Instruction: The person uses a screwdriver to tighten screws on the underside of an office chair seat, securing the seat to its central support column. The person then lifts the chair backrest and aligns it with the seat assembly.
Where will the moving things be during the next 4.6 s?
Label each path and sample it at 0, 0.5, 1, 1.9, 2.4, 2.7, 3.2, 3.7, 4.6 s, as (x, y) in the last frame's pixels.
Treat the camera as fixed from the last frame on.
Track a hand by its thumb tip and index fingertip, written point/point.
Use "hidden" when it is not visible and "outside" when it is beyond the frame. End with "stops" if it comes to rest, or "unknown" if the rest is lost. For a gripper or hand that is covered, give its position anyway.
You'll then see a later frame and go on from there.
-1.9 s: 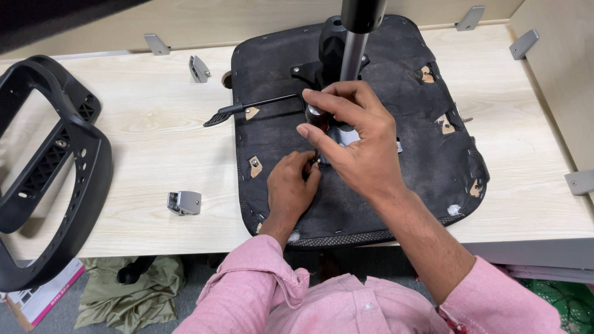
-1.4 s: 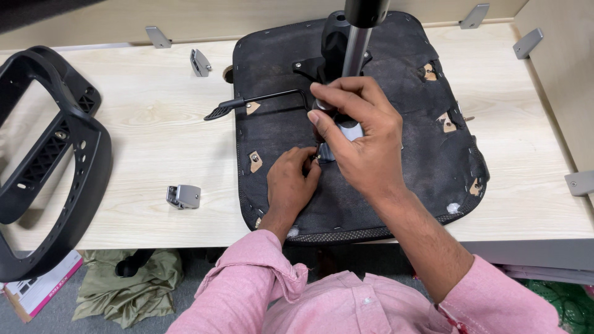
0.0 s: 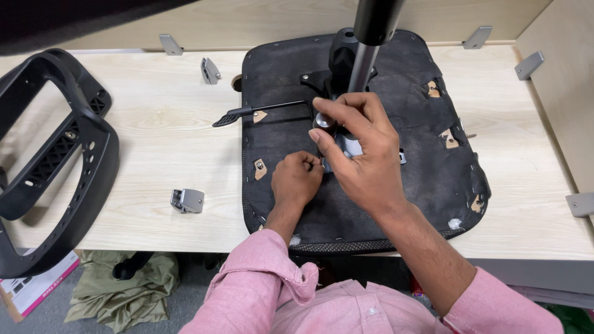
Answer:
red and black screwdriver: (324, 126) (322, 115) (330, 118) (326, 127) (335, 120) (337, 116) (329, 124) (331, 124) (326, 128)
left hand: (319, 166)/(317, 166) (317, 162)/(321, 165) (316, 163)/(319, 167) (316, 164)/(320, 168) (319, 168)/(318, 169) (318, 164)/(320, 166) (319, 165)/(320, 167) (321, 171)/(318, 168) (323, 178)/(319, 164)
right hand: (316, 134)/(317, 106) (316, 120)/(316, 95) (326, 122)/(318, 97) (314, 130)/(313, 114) (331, 125)/(323, 102) (331, 125)/(329, 97) (324, 128)/(321, 107) (325, 125)/(319, 104) (313, 133)/(314, 111)

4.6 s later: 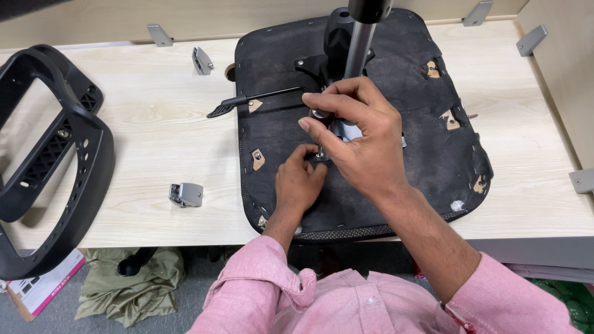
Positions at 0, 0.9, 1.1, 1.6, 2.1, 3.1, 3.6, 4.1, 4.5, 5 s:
red and black screwdriver: (320, 116) (303, 131) (311, 111) (316, 106) (320, 104) (318, 111) (318, 113) (314, 111) stops
left hand: (320, 169)/(316, 154) (324, 151)/(307, 159) (326, 158)/(312, 147) (323, 154)/(315, 149) (325, 155)/(310, 154) (324, 157)/(314, 153) stops
right hand: (307, 122)/(307, 99) (292, 140)/(284, 115) (314, 121)/(297, 94) (318, 113)/(309, 82) (313, 117)/(313, 77) (310, 114)/(306, 86) (324, 119)/(316, 92) (308, 121)/(308, 98) (313, 115)/(311, 89) (313, 116)/(307, 95)

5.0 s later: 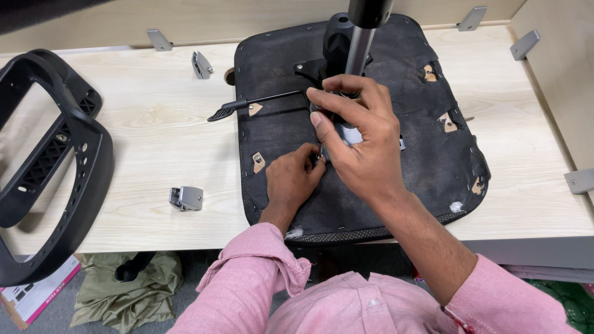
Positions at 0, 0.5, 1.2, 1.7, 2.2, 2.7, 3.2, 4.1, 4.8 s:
red and black screwdriver: (319, 109) (323, 113) (326, 111) (318, 121) (321, 116) (325, 110) (325, 110) (317, 112) (316, 114)
right hand: (316, 117)/(311, 96) (317, 118)/(313, 99) (322, 115)/(316, 90) (306, 127)/(305, 99) (310, 119)/(306, 94) (322, 120)/(320, 86) (319, 118)/(313, 91) (310, 116)/(302, 93) (306, 119)/(304, 95)

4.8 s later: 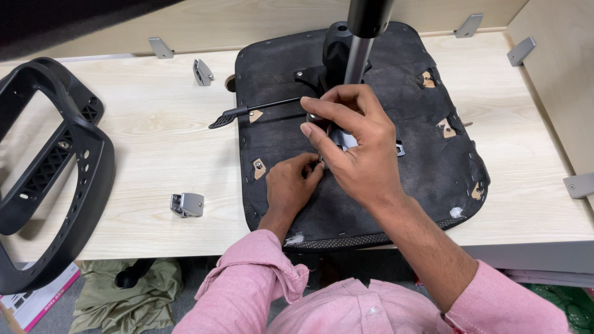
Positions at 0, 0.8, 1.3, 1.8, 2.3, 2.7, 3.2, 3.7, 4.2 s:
red and black screwdriver: (317, 122) (327, 115) (318, 126) (317, 125) (317, 119) (313, 116) (313, 116) (316, 118) (321, 118)
right hand: (308, 127)/(306, 104) (323, 121)/(320, 93) (306, 127)/(302, 108) (307, 128)/(303, 107) (312, 124)/(307, 99) (305, 123)/(305, 97) (307, 118)/(301, 98) (311, 121)/(304, 99) (319, 118)/(313, 98)

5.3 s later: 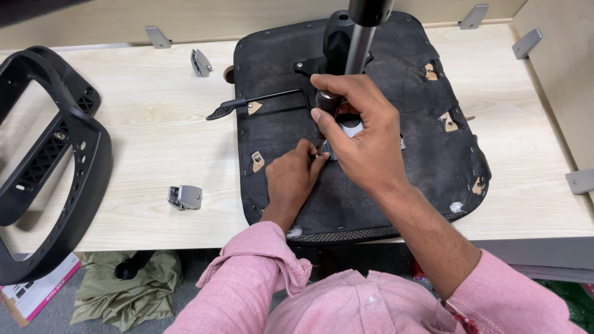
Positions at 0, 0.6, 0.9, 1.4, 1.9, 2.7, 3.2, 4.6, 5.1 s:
red and black screwdriver: (327, 106) (373, 108) (385, 127) (381, 147) (367, 149) (358, 156) (340, 157) (389, 180) (417, 152)
right hand: (316, 113)/(315, 83) (390, 84)/(402, 62) (427, 107)/(423, 114) (417, 125)/(407, 131) (410, 125)/(402, 131) (403, 122)/(382, 131) (365, 123)/(359, 126) (382, 143)/(381, 143) (397, 165)/(408, 158)

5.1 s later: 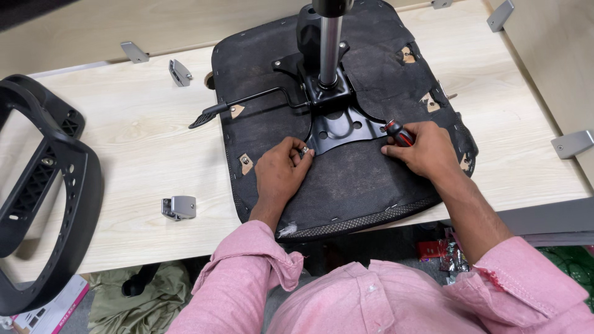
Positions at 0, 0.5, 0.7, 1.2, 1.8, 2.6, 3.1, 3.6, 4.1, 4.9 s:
red and black screwdriver: (401, 135) (435, 144) (418, 132) (408, 126) (412, 148) (367, 83) (351, 87) (339, 98) (335, 106) (320, 107)
right hand: (382, 151)/(393, 143) (407, 137)/(413, 129) (396, 146)/(406, 138) (396, 141)/(398, 132) (394, 110)/(392, 113) (354, 55)/(352, 81) (316, 88)/(337, 88) (322, 98)/(347, 59) (320, 106)/(334, 65) (308, 115)/(312, 62)

